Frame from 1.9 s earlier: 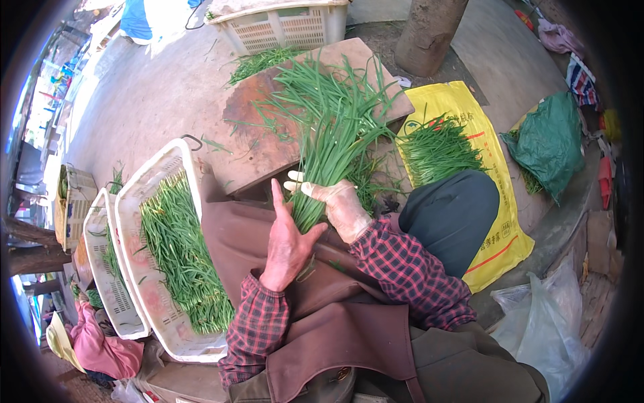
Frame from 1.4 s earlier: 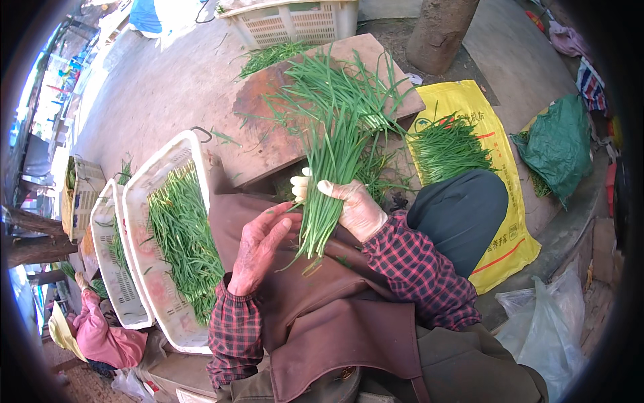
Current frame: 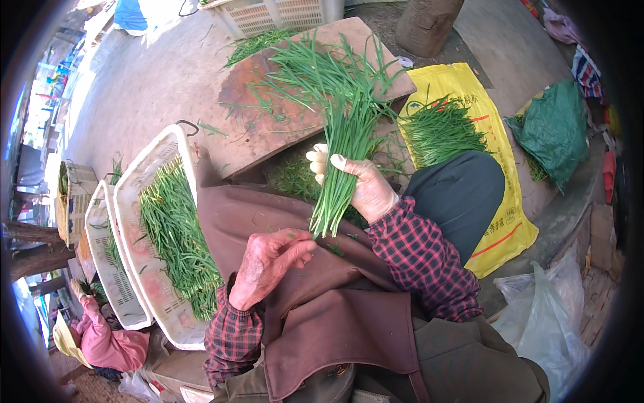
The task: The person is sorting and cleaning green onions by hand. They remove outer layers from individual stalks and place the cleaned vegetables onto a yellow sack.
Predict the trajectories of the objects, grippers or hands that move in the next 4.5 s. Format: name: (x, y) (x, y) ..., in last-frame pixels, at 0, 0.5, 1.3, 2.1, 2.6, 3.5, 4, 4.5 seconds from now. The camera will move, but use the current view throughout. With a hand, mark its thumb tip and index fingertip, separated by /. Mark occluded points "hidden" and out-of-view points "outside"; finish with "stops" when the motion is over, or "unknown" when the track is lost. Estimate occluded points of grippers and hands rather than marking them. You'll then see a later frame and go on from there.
bunch of green onions: (344, 161) (413, 132) (379, 140) (332, 159) (357, 141) (283, 186) (275, 214) (275, 215)
left hand: (306, 249)/(306, 241) (242, 213)/(243, 215) (301, 203)/(298, 202) (291, 186)/(291, 188) (299, 203)/(295, 201) (299, 237)/(301, 222) (289, 265)/(285, 248) (294, 268)/(289, 252)
right hand: (339, 157)/(320, 147) (407, 119)/(395, 107) (373, 132)/(357, 119) (325, 166)/(306, 166) (344, 142)/(332, 133) (293, 205)/(286, 198) (315, 178)/(306, 157) (308, 218)/(306, 210)

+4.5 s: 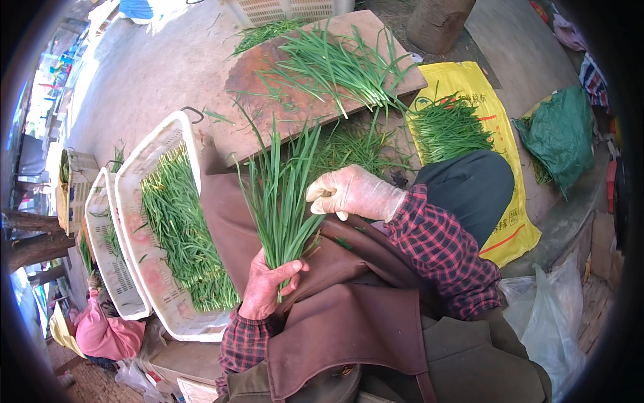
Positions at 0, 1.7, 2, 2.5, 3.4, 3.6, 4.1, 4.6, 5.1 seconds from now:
bunch of green onions: (282, 207) (291, 208) (265, 196) (268, 198) (285, 205) (287, 207) (272, 216) (280, 220) (275, 211)
left hand: (300, 262)/(295, 245) (289, 262)/(285, 255) (228, 247)/(235, 210) (227, 248)/(234, 213) (244, 248)/(259, 215) (249, 245)/(264, 214) (233, 253)/(238, 233) (241, 253)/(248, 236) (234, 247)/(239, 231)
right hand: (317, 210)/(314, 202) (366, 158)/(362, 150) (379, 145)/(375, 144) (333, 200)/(334, 183) (302, 183)/(317, 187) (298, 183)/(305, 192) (357, 159)/(353, 152) (310, 183)/(307, 189) (353, 174)/(349, 174)

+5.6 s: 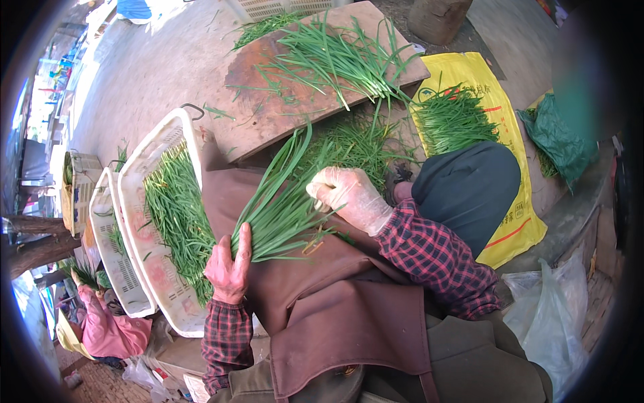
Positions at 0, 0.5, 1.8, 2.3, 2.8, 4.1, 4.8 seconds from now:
bunch of green onions: (280, 210) (266, 202) (278, 208) (265, 208) (275, 205) (273, 209) (267, 231)
left hand: (238, 244)/(243, 224) (228, 244)/(231, 219) (241, 243)/(246, 222) (229, 245)/(230, 228) (235, 244)/(241, 226) (233, 247)/(234, 231) (223, 263)/(219, 252)
right hand: (312, 190)/(312, 188) (327, 200)/(326, 189) (305, 208)/(307, 215) (352, 172)/(347, 175) (298, 215)/(298, 219) (347, 166)/(341, 171) (361, 156)/(355, 150)

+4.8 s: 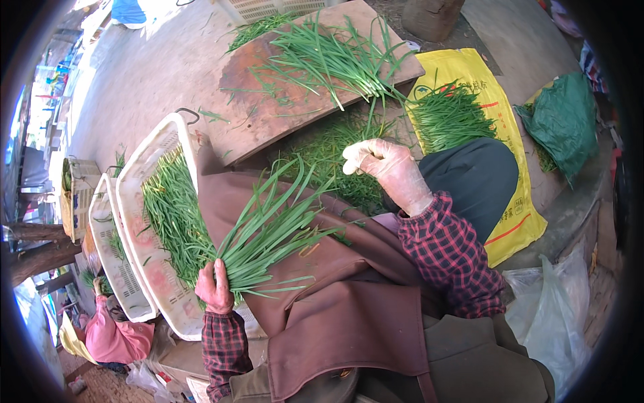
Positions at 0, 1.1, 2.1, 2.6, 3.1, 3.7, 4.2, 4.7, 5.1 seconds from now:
bunch of green onions: (264, 234) (282, 229) (289, 220) (287, 227) (291, 234) (287, 220) (286, 221) (283, 227) (284, 236)
left hand: (221, 267)/(216, 257) (278, 283)/(278, 283) (293, 271)/(293, 275) (291, 273)/(290, 278) (293, 274)/(293, 278) (289, 268)/(289, 276) (289, 267)/(288, 272) (281, 277)/(282, 282) (283, 283)/(283, 287)
right hand: (354, 157)/(348, 151) (332, 199)/(324, 194) (289, 243)/(290, 236) (315, 203)/(309, 191) (289, 218)/(284, 193) (321, 190)/(319, 194) (295, 225)/(298, 234) (333, 198)/(334, 203) (310, 211)/(305, 192)

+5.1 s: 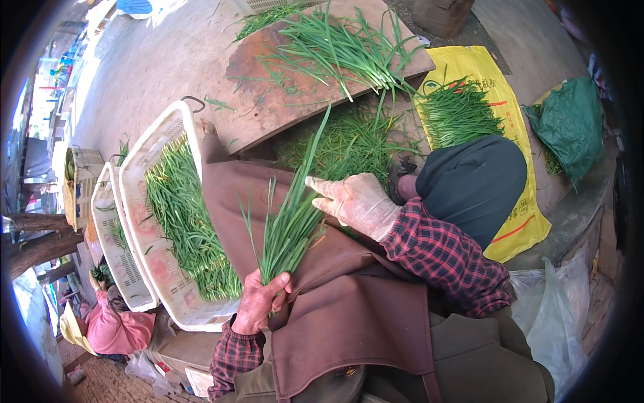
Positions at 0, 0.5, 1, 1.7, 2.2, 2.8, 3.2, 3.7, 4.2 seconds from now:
bunch of green onions: (290, 227) (299, 229) (301, 235) (297, 235) (297, 236) (297, 238) (297, 238) (318, 244) (315, 247)
right hand: (317, 202)/(313, 182) (355, 170)/(352, 173) (328, 191)/(318, 177) (321, 187)/(317, 194) (323, 196)/(319, 202) (324, 195)/(317, 200) (329, 198)/(316, 198) (357, 165)/(357, 171) (309, 204)/(304, 202)

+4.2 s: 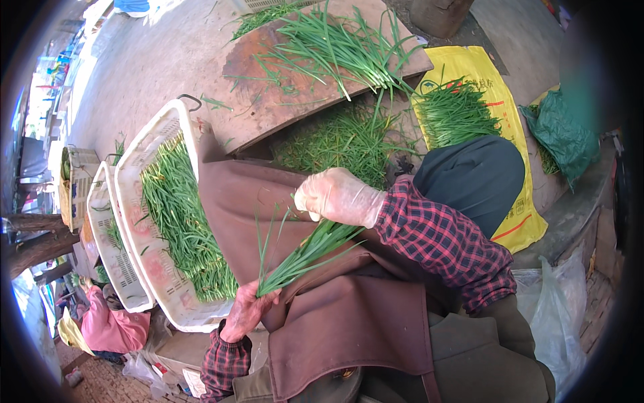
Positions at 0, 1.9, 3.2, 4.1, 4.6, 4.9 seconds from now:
bunch of green onions: (312, 247) (253, 211) (181, 154) (235, 115) (241, 111) (238, 109)
single green onion stalk: (337, 76) (337, 76) (336, 76) (323, 75) (292, 101) (269, 129)
left hand: (281, 288)/(278, 299) (251, 269)/(257, 261) (190, 186)/(205, 175) (270, 135)/(271, 137) (281, 131)/(272, 133) (278, 130)/(270, 132)
right hand: (306, 204)/(301, 202) (345, 161)/(343, 147) (348, 105)/(362, 115) (333, 102)/(339, 117) (307, 148)/(308, 148) (298, 161)/(304, 160)

